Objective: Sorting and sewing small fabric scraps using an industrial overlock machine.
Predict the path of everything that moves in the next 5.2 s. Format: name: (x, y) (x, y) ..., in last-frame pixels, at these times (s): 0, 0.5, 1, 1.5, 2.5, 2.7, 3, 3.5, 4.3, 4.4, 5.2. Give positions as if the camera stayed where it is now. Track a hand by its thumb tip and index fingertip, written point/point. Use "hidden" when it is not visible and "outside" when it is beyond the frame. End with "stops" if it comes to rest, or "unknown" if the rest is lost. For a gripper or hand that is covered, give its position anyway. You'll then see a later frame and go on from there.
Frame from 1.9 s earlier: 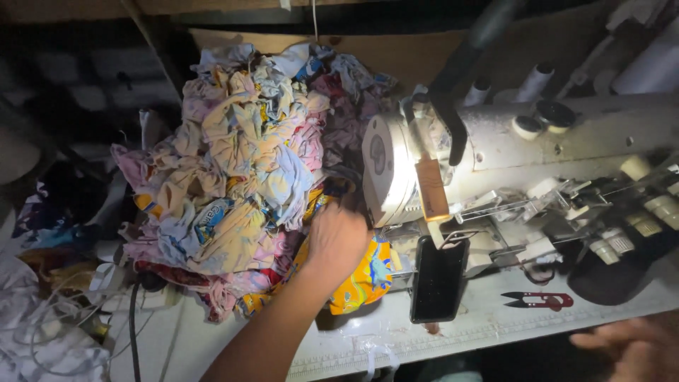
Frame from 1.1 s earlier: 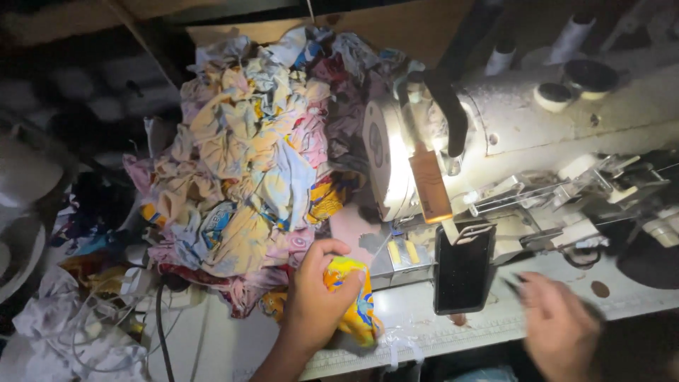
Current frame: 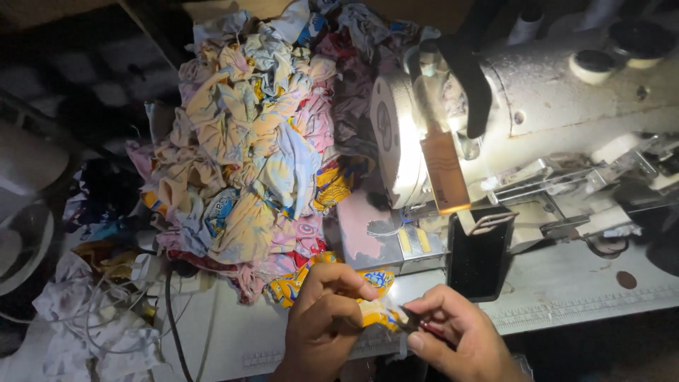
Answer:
orange dinosaur-print garment: (342, 292) (333, 299) (330, 303) (334, 299) (331, 300) (330, 297) (330, 301) (357, 314) (339, 322) (338, 320) outside
red thread snips: (424, 325) (424, 328) (449, 335) (432, 351) (437, 350) (429, 353) (434, 356) (427, 338) (565, 288) (577, 267) (617, 261)
left hand: (371, 310)/(362, 321) (376, 334)/(365, 357) (388, 346)/(374, 359) (368, 339)/(370, 353) (378, 351)/(378, 363) (381, 351)/(378, 327) (386, 349)/(387, 348) (372, 310)/(366, 294) (348, 363)/(349, 354) (298, 322)/(297, 317) outside
right hand: (414, 340)/(411, 314) (411, 338)/(404, 323) (425, 321)/(423, 322) (427, 363)/(412, 337) (419, 363)/(416, 339) (411, 365)/(410, 345) (399, 357)/(413, 332) (418, 350)/(417, 323) (538, 287)/(546, 267) (555, 269)/(561, 254) outside

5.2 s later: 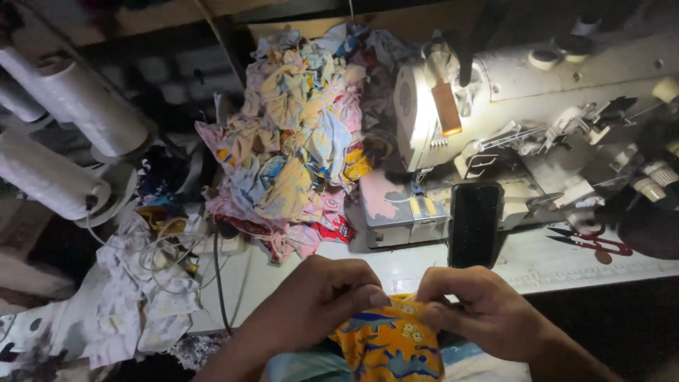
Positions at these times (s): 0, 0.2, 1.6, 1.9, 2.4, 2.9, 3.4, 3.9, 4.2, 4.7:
orange dinosaur-print garment: (387, 342) (387, 350) (403, 317) (361, 259) (395, 257) (389, 248) (389, 245) (383, 236) (382, 234) (378, 258)
left hand: (385, 294)/(375, 307) (392, 314)/(384, 320) (368, 265)/(361, 266) (367, 180)/(358, 184) (393, 185)/(393, 174) (395, 173)/(403, 142) (396, 169)/(403, 134) (393, 162)/(393, 139) (376, 183)/(371, 162) (321, 295)/(336, 273)
right hand: (424, 312)/(426, 319) (423, 319)/(426, 328) (456, 319)/(466, 326) (393, 291)/(391, 293) (443, 278)/(444, 285) (422, 287)/(423, 280) (424, 282)/(423, 276) (422, 264)/(420, 261) (422, 249)/(415, 249) (429, 285)/(421, 271)

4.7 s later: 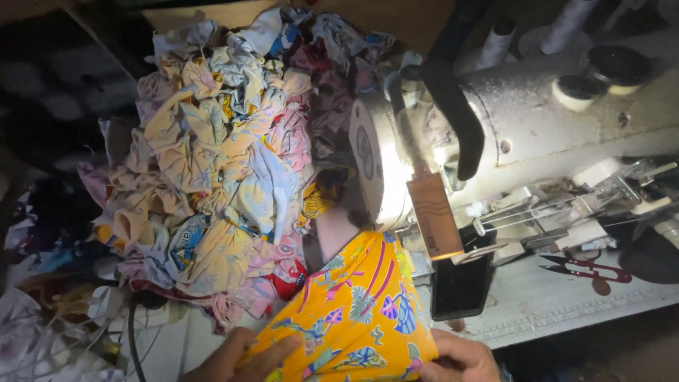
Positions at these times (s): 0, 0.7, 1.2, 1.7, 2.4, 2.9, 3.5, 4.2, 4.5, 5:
orange dinosaur-print garment: (352, 313) (341, 293) (350, 292) (360, 303) (329, 289) (337, 308) (327, 299) (346, 306) (333, 291) (337, 304)
left hand: (283, 380)/(301, 342) (296, 345)/(282, 286) (286, 334)/(281, 299) (297, 337)/(279, 336) (238, 302)/(232, 318) (221, 330)/(233, 334) (250, 345)/(248, 303) (270, 324)/(267, 308) (264, 284)/(261, 276) (248, 345)/(262, 343)
right hand: (417, 367)/(406, 345) (405, 323)/(398, 313) (407, 315)/(405, 287) (410, 312)/(403, 308) (400, 305)/(395, 295) (419, 348)/(408, 325) (405, 310)/(400, 306) (406, 353)/(413, 345) (403, 313)/(402, 295) (400, 303)/(398, 299)

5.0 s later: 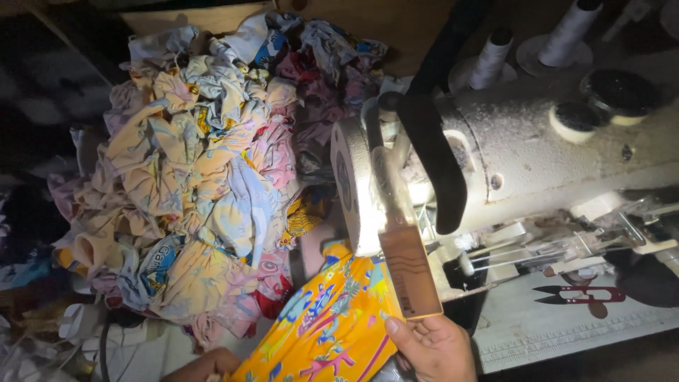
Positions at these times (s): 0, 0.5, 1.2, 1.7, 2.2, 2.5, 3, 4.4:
orange dinosaur-print garment: (324, 324) (320, 280) (325, 290) (326, 262) (300, 287) (298, 289) (294, 301) (280, 353)
red thread snips: (584, 294) (584, 294) (584, 294) (584, 294) (586, 296) (416, 326) (367, 303) (370, 352)
left hand: (228, 369)/(244, 364) (368, 318)/(379, 297) (354, 247)/(350, 249) (314, 220)/(314, 221) (330, 296)/(310, 286) (310, 300)/(310, 306) (302, 312)/(307, 319) (337, 348)/(341, 340)
right hand: (389, 323)/(388, 318) (395, 309)/(394, 334) unknown

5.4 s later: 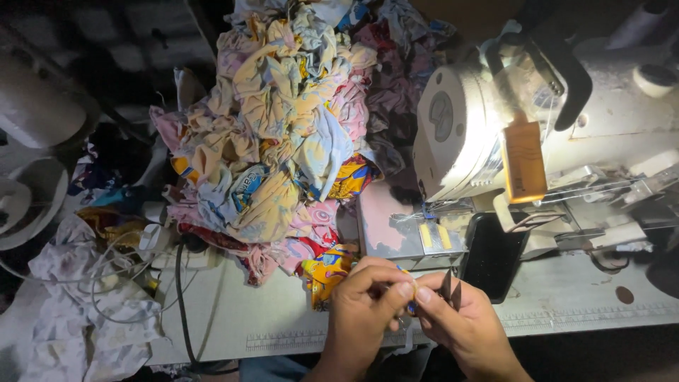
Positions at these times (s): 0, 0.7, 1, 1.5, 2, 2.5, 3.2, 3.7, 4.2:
orange dinosaur-print garment: (339, 276) (363, 278) (371, 290) hidden hidden hidden hidden hidden hidden
red thread snips: (451, 295) (461, 300) (465, 307) (523, 291) (555, 281) (567, 272) (582, 273) stops
peach and blue patterned garment: hidden hidden hidden (278, 98) (278, 98) (278, 98) (301, 159) (274, 97) outside
left hand: (410, 286)/(411, 284) (418, 294)/(418, 292) (438, 319)/(435, 314) (390, 381)/outside (278, 147)/(273, 155) (281, 104)/(270, 91) (262, 92)/(279, 91) (239, 68)/(242, 85) unknown
right hand: (421, 291)/(411, 298) (439, 303)/(456, 280) (443, 314)/(459, 288) (612, 369)/(607, 350) (544, 291)/(544, 262) (544, 276)/(556, 257) (548, 271)/(560, 261) (544, 266)/(553, 258) (548, 265)/(561, 252)

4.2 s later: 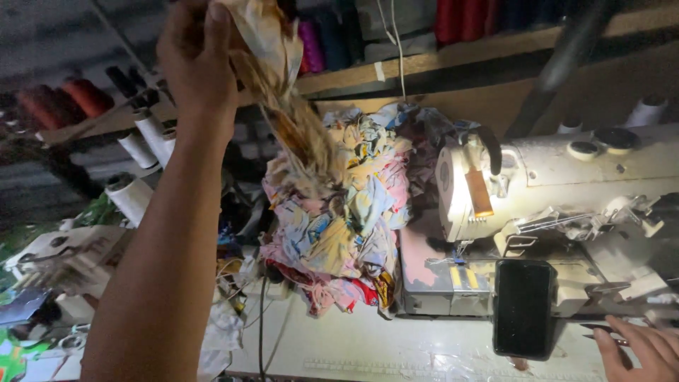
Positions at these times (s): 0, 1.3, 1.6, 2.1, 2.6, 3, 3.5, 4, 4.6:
red thread snips: (615, 334) (615, 334) (615, 334) (615, 334) (615, 334) (623, 337) (496, 352) (497, 354) (648, 337)
peach and blue patterned garment: (281, 95) outside outside (380, 313) (380, 308) (373, 302) (379, 300) (375, 303) (376, 312)
left hand: (214, 16)/outside outside outside (449, 340)/(447, 332) (487, 355)/(485, 350) (476, 345)/(469, 335) (480, 339)/(461, 336) (480, 350)/(462, 344) (489, 363)/(488, 363)
right hand: (597, 331)/(610, 319) outside outside (472, 368)/(478, 364) (497, 371)/(503, 371) (628, 349)/(622, 339) (495, 375)/(481, 362) (499, 373)/(484, 366) outside/(507, 360)

